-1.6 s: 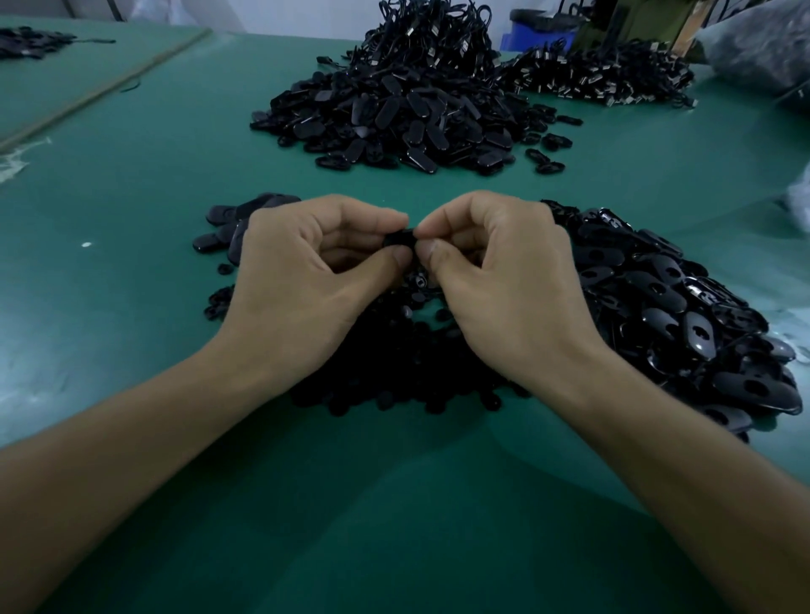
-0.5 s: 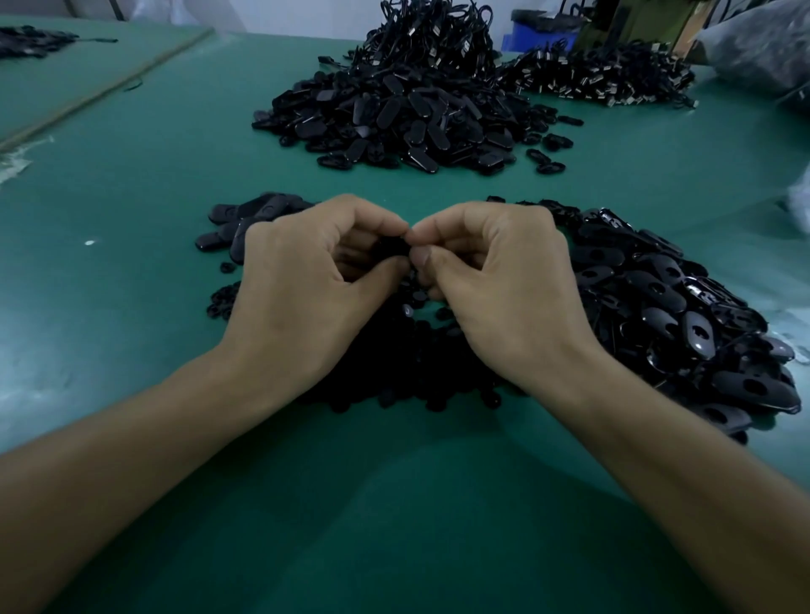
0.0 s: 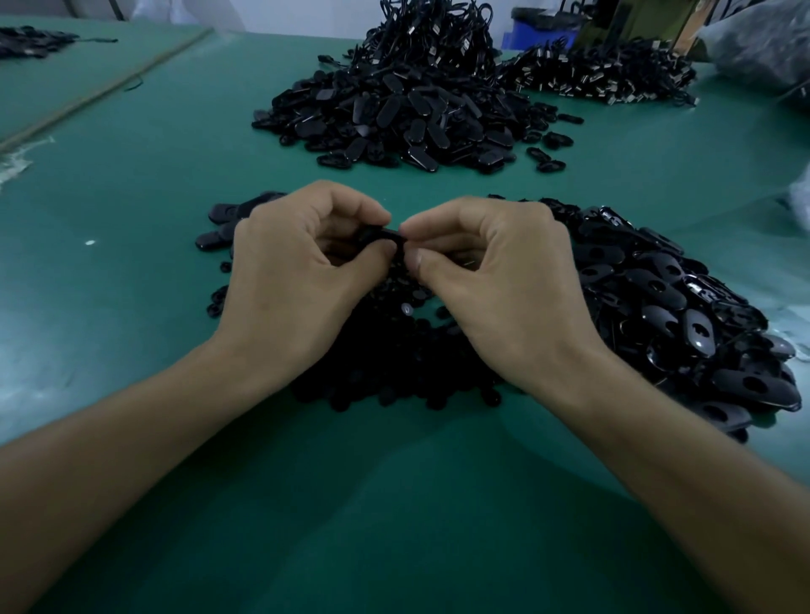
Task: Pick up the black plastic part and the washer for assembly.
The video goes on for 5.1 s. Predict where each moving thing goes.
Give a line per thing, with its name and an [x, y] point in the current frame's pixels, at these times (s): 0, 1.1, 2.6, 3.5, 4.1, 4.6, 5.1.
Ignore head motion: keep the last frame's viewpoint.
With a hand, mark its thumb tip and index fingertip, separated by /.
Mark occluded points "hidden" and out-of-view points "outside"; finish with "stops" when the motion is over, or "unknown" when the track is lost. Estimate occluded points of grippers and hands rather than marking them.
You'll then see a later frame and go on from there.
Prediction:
black oval plastic shell: hidden hidden [429, 244] [413, 234] [391, 220] [394, 227] [397, 228]
left hand: [396, 240]/[390, 212] [398, 259]/[390, 238] [407, 218]/[417, 241] [396, 231]/[400, 217] [380, 216]/[380, 207] [383, 226]/[381, 214] [389, 231]/[387, 215]
right hand: [414, 252]/[395, 226] [411, 251]/[404, 246] [411, 257]/[418, 229] [439, 235]/[426, 217] [416, 289]/[419, 291] [429, 233]/[411, 225] [426, 235]/[426, 223]

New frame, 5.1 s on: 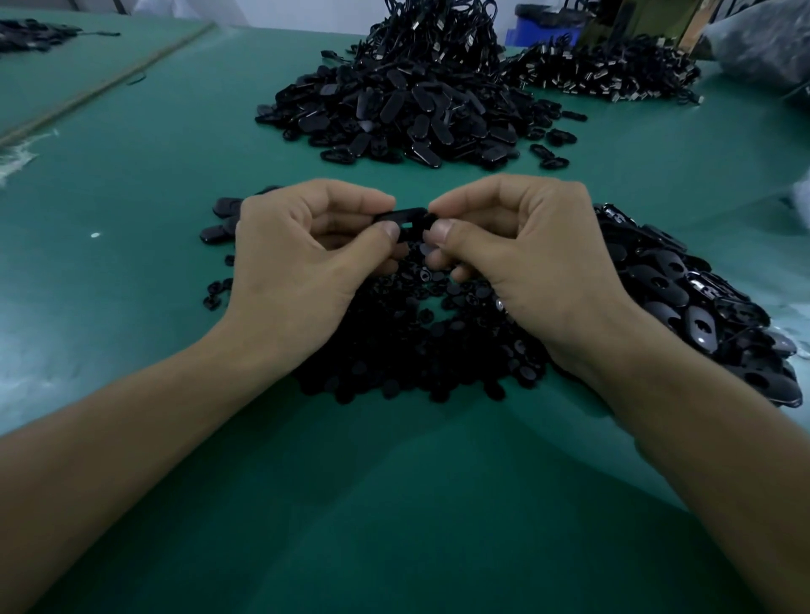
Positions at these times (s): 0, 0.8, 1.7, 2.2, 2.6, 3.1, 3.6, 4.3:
black oval plastic shell: [402, 223] [406, 231] [388, 234] [405, 239] [402, 249] [403, 243] [397, 235] [398, 237]
left hand: [394, 226]/[392, 209] [412, 236]/[415, 208] [411, 237]/[407, 211] [419, 250]/[410, 214] [419, 262]/[417, 236] [403, 249]/[399, 233] [396, 244]/[390, 224] [396, 246]/[390, 226]
right hand: [431, 230]/[432, 218] [428, 235]/[419, 223] [413, 243]/[393, 222] [422, 245]/[424, 233] [417, 252]/[419, 246] [488, 222]/[454, 193] [513, 242]/[500, 220] [516, 246]/[533, 261]

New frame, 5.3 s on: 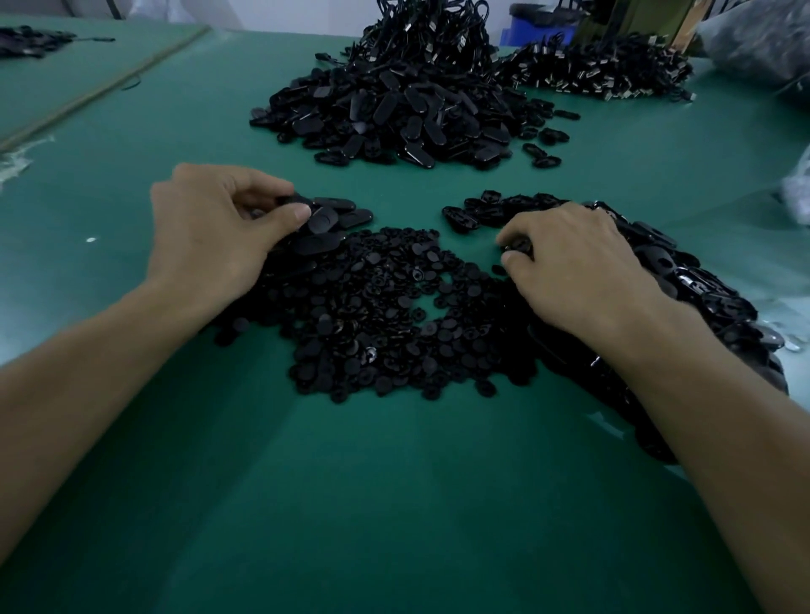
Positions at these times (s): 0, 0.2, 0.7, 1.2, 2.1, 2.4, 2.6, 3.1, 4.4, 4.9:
black oval plastic shell: hidden hidden hidden [461, 227] [408, 229] [408, 193] [400, 195] [401, 206] [398, 234] [397, 234]
left hand: [309, 202]/[296, 182] [304, 199]/[298, 184] [401, 232]/[401, 237] [420, 241]/[417, 215] [405, 224]/[402, 197] [407, 220]/[408, 212] [399, 216]/[395, 219] [381, 208]/[404, 185] [385, 231]/[389, 215] [385, 233]/[389, 215]
right hand: [505, 247]/[497, 236] [512, 241]/[504, 239] [506, 239]/[502, 243] [484, 204]/[459, 215] [432, 226]/[420, 225] [417, 232]/[411, 226] [438, 228]/[420, 216] [495, 247]/[485, 248] [432, 234]/[431, 234] [440, 239]/[440, 228]

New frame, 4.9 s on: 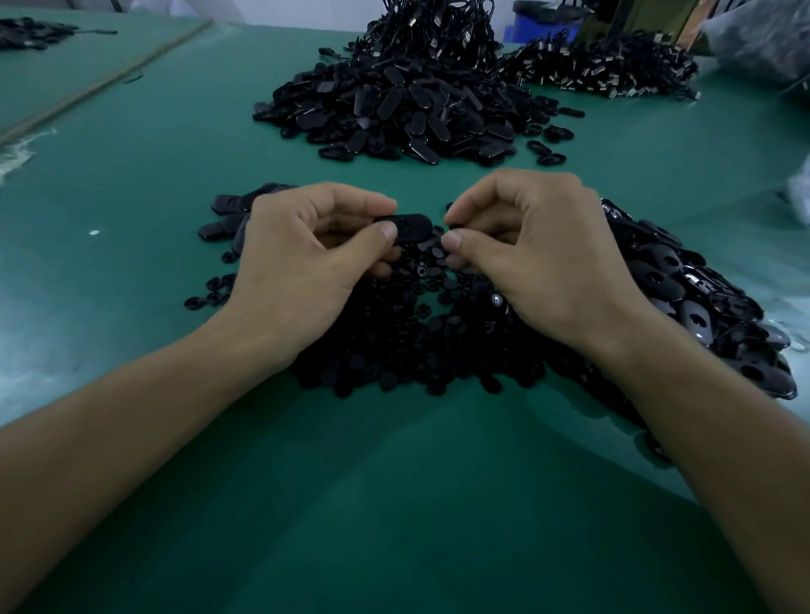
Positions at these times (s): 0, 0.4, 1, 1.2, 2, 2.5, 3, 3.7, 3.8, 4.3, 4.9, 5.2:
black oval plastic shell: [402, 229] [402, 229] [412, 224] [413, 223] [408, 228] [393, 228] [410, 225] [410, 235] [411, 237] [410, 238] [328, 187] [308, 192]
small black round washer: [452, 228] [453, 216] [435, 214] [436, 213] [425, 225] hidden hidden hidden hidden hidden hidden hidden
left hand: [391, 228]/[395, 210] [391, 227]/[395, 211] [407, 229]/[408, 202] [404, 227]/[409, 200] [413, 232]/[421, 203] [405, 231]/[417, 210] [401, 223]/[402, 194] [415, 239]/[414, 217] [414, 241]/[411, 220] [414, 247]/[403, 220] [330, 194]/[336, 162] [328, 192]/[313, 158]
right hand: [446, 234]/[446, 223] [449, 220]/[445, 213] [431, 225]/[437, 214] [434, 224]/[438, 211] [429, 231]/[426, 223] [415, 234]/[400, 218] [408, 239]/[408, 203] [425, 240]/[423, 230] [424, 241]/[422, 232] [424, 245]/[422, 236] [544, 234]/[524, 215] [558, 254]/[530, 232]

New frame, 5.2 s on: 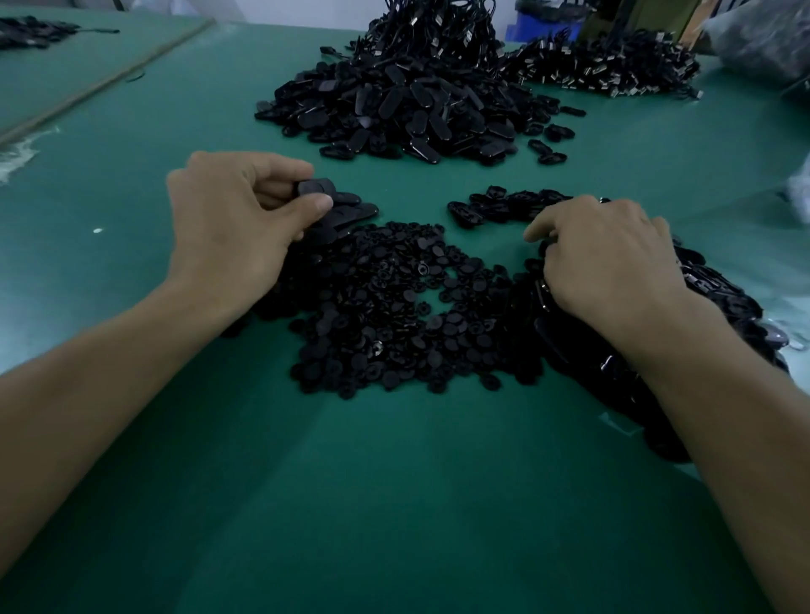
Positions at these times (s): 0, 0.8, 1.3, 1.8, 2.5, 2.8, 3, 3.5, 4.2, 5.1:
black oval plastic shell: hidden [508, 211] [430, 222] [405, 220] [405, 224] [405, 228] [404, 225] [419, 221] [410, 232] [408, 230]
small black round washer: hidden hidden hidden [442, 254] [445, 233] [456, 219] [444, 215] [441, 217] [423, 228] hidden
left hand: [330, 191]/[315, 157] [402, 205]/[398, 219] [415, 231]/[419, 214] [392, 215]/[391, 199] [384, 221]/[392, 211] [386, 224]/[391, 214] [390, 226]/[392, 213] [404, 224]/[410, 204] [418, 237]/[424, 211] [415, 234]/[418, 203]
right hand: [558, 253]/[530, 231] [517, 203]/[509, 199] [450, 221]/[457, 214] [435, 257]/[436, 246] [449, 233]/[422, 228] [460, 222]/[455, 216] [440, 218]/[442, 210] [438, 223]/[437, 213] [426, 231]/[419, 221] [423, 232]/[420, 214]

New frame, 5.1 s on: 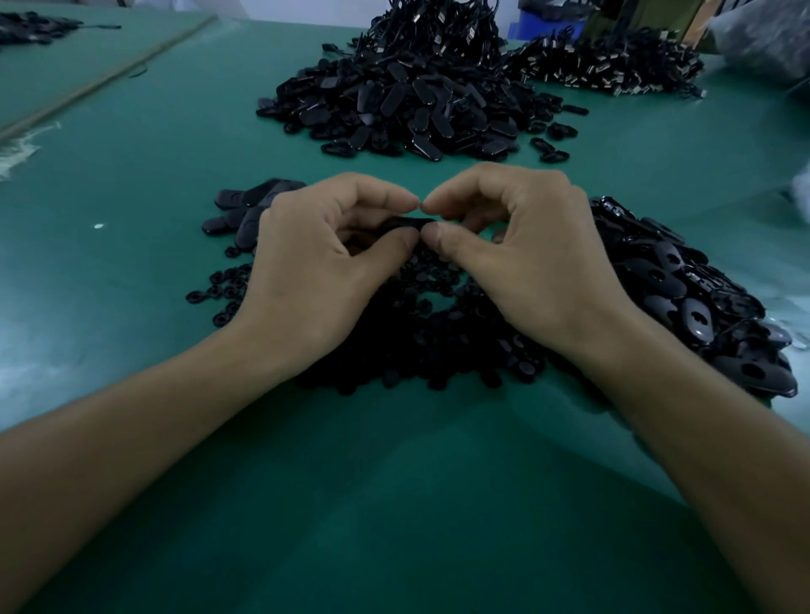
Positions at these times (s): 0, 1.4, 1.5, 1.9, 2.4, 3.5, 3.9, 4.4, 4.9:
black oval plastic shell: [409, 227] [380, 204] [347, 182] [314, 201] hidden hidden hidden hidden hidden
black oval plastic shell: hidden hidden hidden hidden [475, 216] [420, 217] [407, 213] stops
left hand: [417, 231]/[419, 199] [377, 205]/[382, 179] [344, 188]/[350, 147] [329, 197]/[320, 177] [331, 179]/[337, 186] [402, 220]/[401, 206] [393, 217]/[386, 207] stops
right hand: [424, 229]/[422, 210] [478, 209]/[459, 188] [533, 215]/[519, 190] [551, 231]/[537, 230] [490, 201]/[476, 200] [441, 216]/[438, 204] [427, 278]/[424, 277] [436, 234]/[443, 241] [442, 220]/[432, 222]

